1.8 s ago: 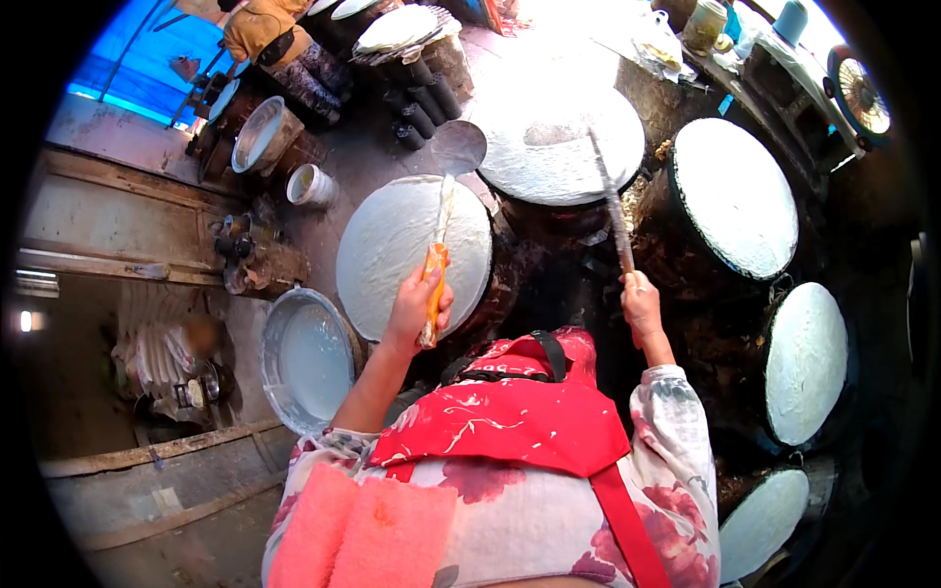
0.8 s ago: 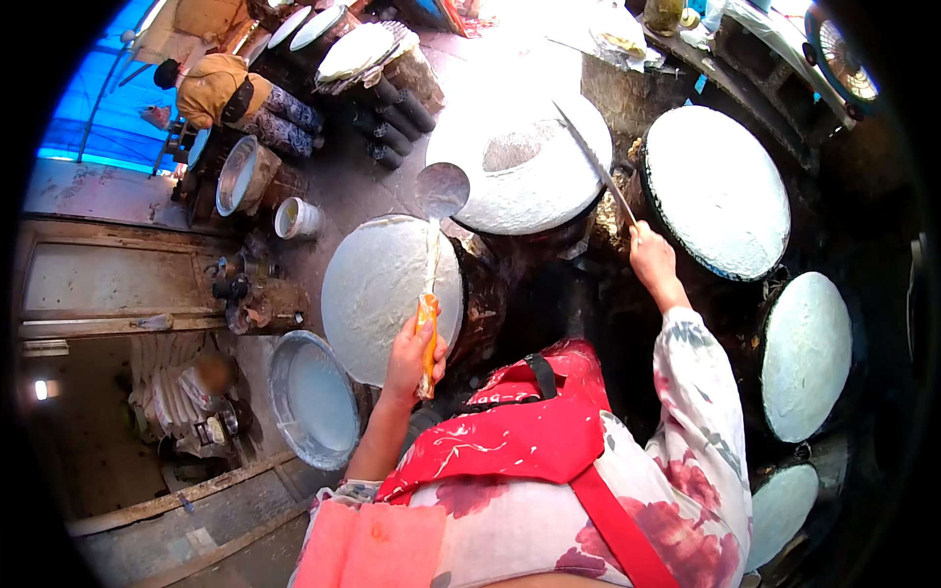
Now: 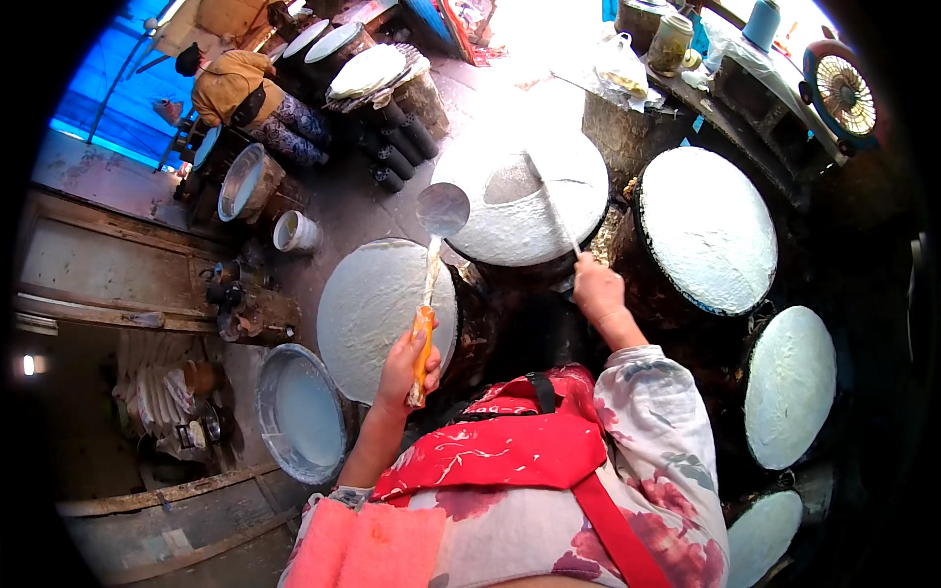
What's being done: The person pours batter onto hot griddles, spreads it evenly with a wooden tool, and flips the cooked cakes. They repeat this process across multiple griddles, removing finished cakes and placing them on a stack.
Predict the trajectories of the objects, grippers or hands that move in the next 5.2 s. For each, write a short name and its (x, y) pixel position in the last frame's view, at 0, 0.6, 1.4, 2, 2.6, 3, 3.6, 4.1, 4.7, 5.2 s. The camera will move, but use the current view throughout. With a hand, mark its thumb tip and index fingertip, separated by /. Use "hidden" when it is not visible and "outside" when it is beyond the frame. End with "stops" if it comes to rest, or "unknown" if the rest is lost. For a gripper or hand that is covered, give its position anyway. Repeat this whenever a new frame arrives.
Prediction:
metal ladle with orange handle: (431, 279) (431, 277) (435, 284) (426, 285) (433, 253) (438, 251) (434, 266) (377, 261) (389, 252) (508, 220)
long flat wooden spreader: (560, 220) (552, 208) (555, 176) (555, 182) (586, 228) (583, 237) (494, 255) (553, 192) (551, 242) (605, 254)
left hand: (420, 332)/(436, 325) (424, 327)/(439, 320) (433, 326)/(444, 322) (428, 328)/(439, 324) (439, 296)/(439, 299) (446, 291)/(445, 289) (433, 299)/(445, 297) (378, 301)/(400, 291) (381, 287)/(408, 279) (515, 266)/(513, 256)
right hand: (592, 261)/(596, 264) (595, 247)/(596, 246) (584, 214)/(585, 213) (587, 208)/(586, 209) (624, 280)/(627, 282) (581, 291)/(586, 295) (515, 314)/(520, 313) (561, 267)/(563, 266) (562, 304)/(572, 307) (608, 301)/(601, 305)

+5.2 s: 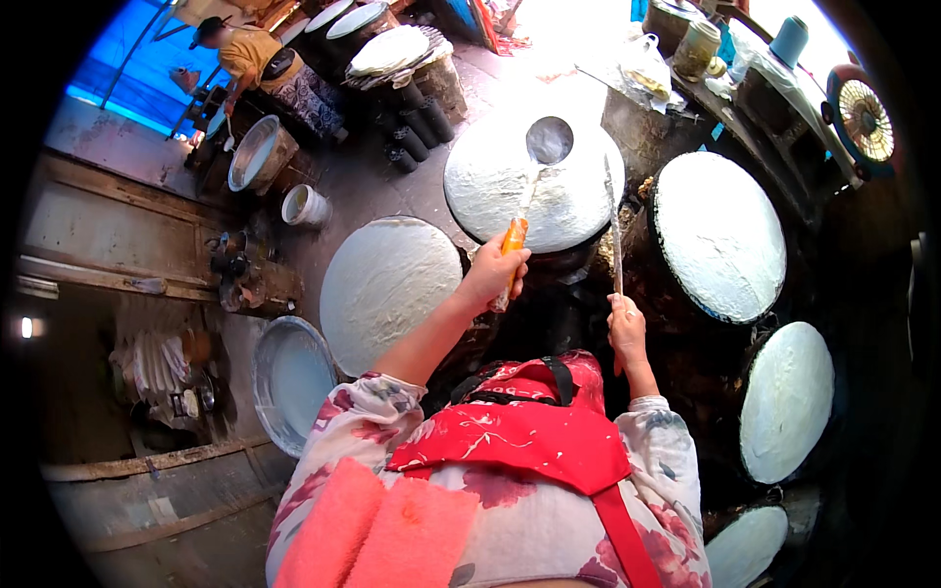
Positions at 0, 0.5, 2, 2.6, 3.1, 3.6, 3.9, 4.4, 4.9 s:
metal ladle with orange handle: (523, 206) (534, 210) (437, 231) (372, 273) (372, 272) (378, 265) (378, 268) (392, 263) (395, 272)
long flat wooden spreader: (616, 250) (605, 237) (583, 259) (529, 265) (558, 258) (620, 228) (621, 213) (645, 230) (613, 266)
left hand: (527, 252)/(525, 242) (526, 262)/(518, 236) (423, 266)/(450, 256) (370, 302)/(391, 291) (368, 303)/(387, 294) (373, 297)/(392, 288) (376, 299)/(396, 290) (384, 300)/(405, 292) (382, 307)/(403, 302)
right hand: (615, 297)/(608, 300) (605, 296)/(598, 299) (586, 319)/(589, 316) (565, 329)/(564, 326) (584, 319)/(574, 326) (619, 266)/(607, 271) (620, 236)/(613, 245) (631, 278)/(627, 284) (609, 311)/(610, 315)

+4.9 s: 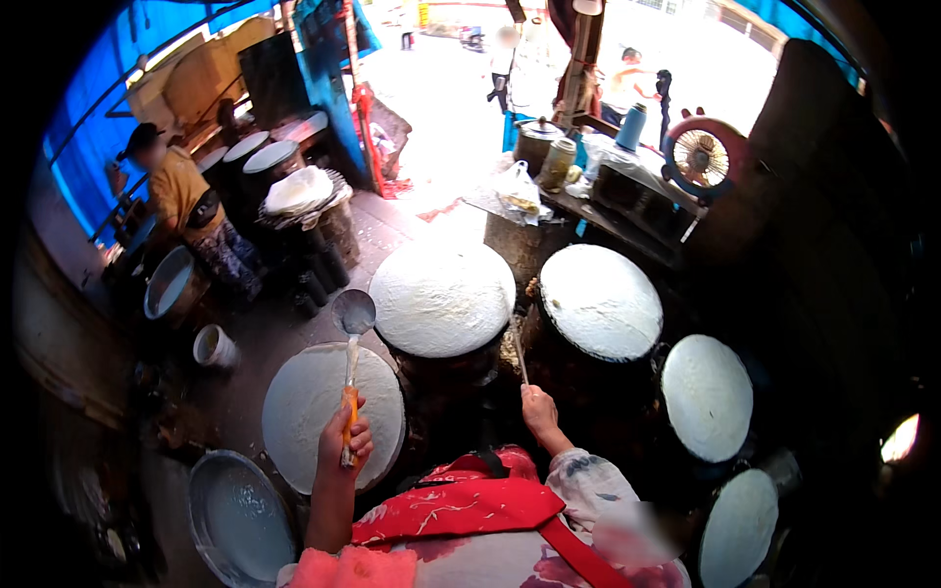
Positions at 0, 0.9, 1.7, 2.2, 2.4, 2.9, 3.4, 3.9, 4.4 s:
metal ladle with orange handle: (350, 375) (480, 471) (583, 495) (596, 503) (603, 501) (604, 516) (558, 547) (542, 544) (379, 551)
long flat wooden spreader: (519, 350) (573, 503) (782, 460) (775, 442) (803, 452) hidden outside outside (530, 532)
large thin round pancake: (738, 529) (738, 529) (738, 529) (727, 525) (751, 537) outside outside outside outside
left hand: (342, 407)/(360, 401) (449, 480)/(468, 490) (556, 512)/(567, 515) (576, 529)/(582, 529) (582, 522)/(587, 524) (577, 524)/(583, 529) (532, 548)/(537, 555) (509, 553)/(521, 555) outside/(387, 578)
right hand: (526, 385)/(527, 390) (546, 556)/(551, 561) (762, 514)/(763, 511) (774, 487)/(774, 484) (798, 504)/(798, 503) unknown

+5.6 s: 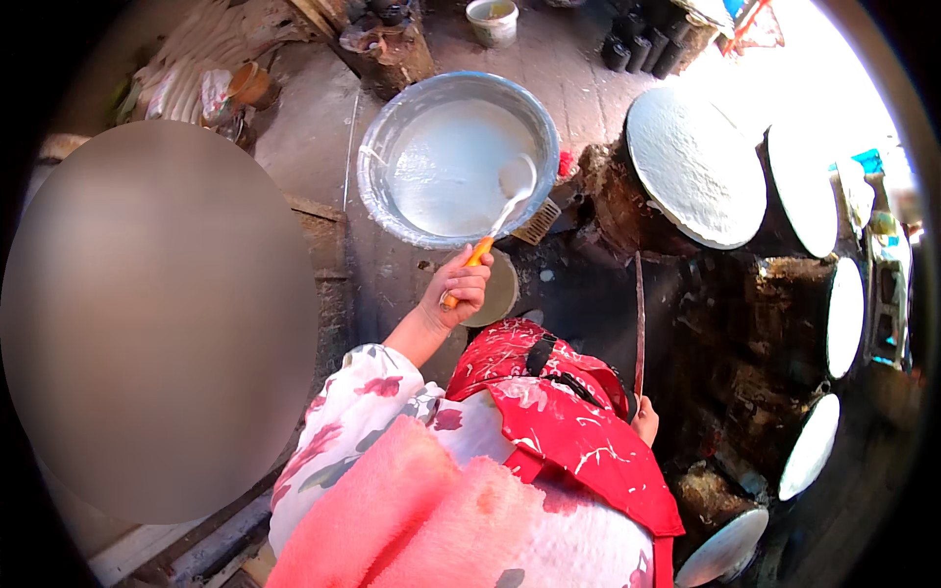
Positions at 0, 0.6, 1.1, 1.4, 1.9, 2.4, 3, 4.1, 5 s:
metal ladle with orange handle: (494, 228) (397, 179) (437, 86) (751, 228) (729, 584) (697, 576) (727, 567) (761, 536) (771, 532)
long flat wooden spreader: (640, 335) (624, 291) (643, 351) (677, 430) (657, 566) (662, 570) (689, 572) (702, 568) (709, 564)
left hand: (468, 247)/(480, 258) (392, 199)/(412, 205) (436, 113)/(458, 124) (722, 241)/(726, 254) (724, 576)/(721, 574) (694, 558)/(701, 566) (728, 544)/(730, 558) (758, 517)/(768, 524) (766, 521)/(772, 516)
right hand: (635, 396)/(632, 403) (634, 363)/(633, 369) (634, 408)/(629, 415) (635, 455)/(626, 450) (644, 550)/(648, 545) (661, 549)/(658, 547) (688, 550)/(680, 553) (685, 561)/(682, 565) (683, 560)/(688, 565)

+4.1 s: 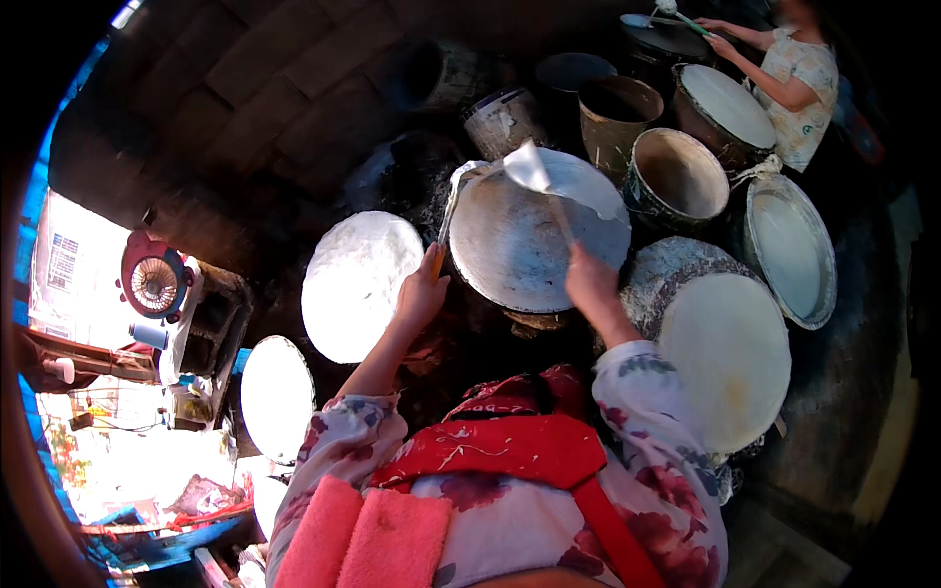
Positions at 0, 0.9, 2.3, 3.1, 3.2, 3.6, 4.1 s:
metal ladle with orange handle: (447, 225) (429, 255) (419, 327) (444, 333) (444, 335) (460, 341) (394, 336)
long flat wooden spreader: (559, 213) (544, 203) (561, 239) (585, 238) (558, 277) (573, 302) (503, 320)
left hand: (448, 278)/(432, 242) (438, 309)/(425, 286) (429, 362)/(432, 365) (458, 373)/(450, 367) (459, 375)/(450, 366) (453, 399)/(440, 371) (406, 389)/(403, 367)
right hand: (582, 261)/(587, 242) (582, 251)/(576, 226) (607, 250)/(595, 238) (628, 278)/(620, 265) (625, 290)/(617, 279) (616, 363)/(614, 357) (515, 362)/(509, 363)

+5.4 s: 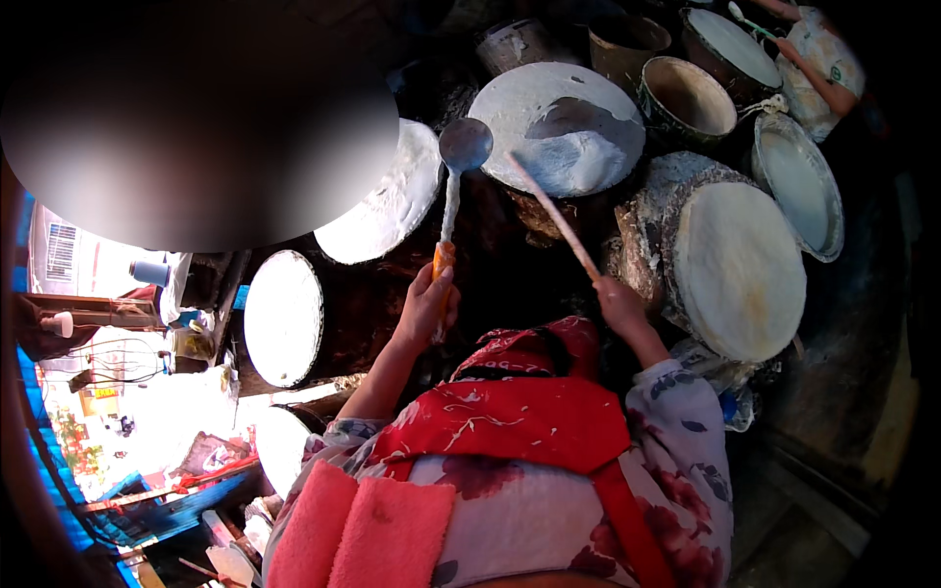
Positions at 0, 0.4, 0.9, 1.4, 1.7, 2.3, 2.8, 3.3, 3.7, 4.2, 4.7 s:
metal ladle with orange handle: (448, 225) (456, 231) (446, 240) (457, 222) (467, 221) (475, 217) (474, 206) (477, 188) (470, 182) (409, 165) (309, 288)
long flat wooden spreader: (562, 225) (606, 185) (601, 123) (640, 145) (639, 161) (606, 149) (585, 158) (536, 176) (523, 183) (592, 142) (568, 215)
left hand: (450, 268)/(455, 271) (455, 274)/(461, 279) (447, 288)/(455, 286) (449, 267)/(465, 264) (453, 264)/(471, 261) (472, 254)/(482, 254) (476, 244)/(478, 248) (487, 218)/(487, 222) (473, 209)/(482, 213) (400, 209)/(426, 187) (312, 319)/(326, 297)
right hand: (608, 278)/(606, 277) (628, 254)/(630, 257) (624, 151)/(625, 152) (632, 208)/(634, 205) (636, 208)/(639, 205) (627, 186)/(629, 186) (627, 201)/(627, 201) (563, 228)/(567, 226) (540, 235)/(546, 236) (601, 196)/(604, 196) (599, 232)/(608, 233)

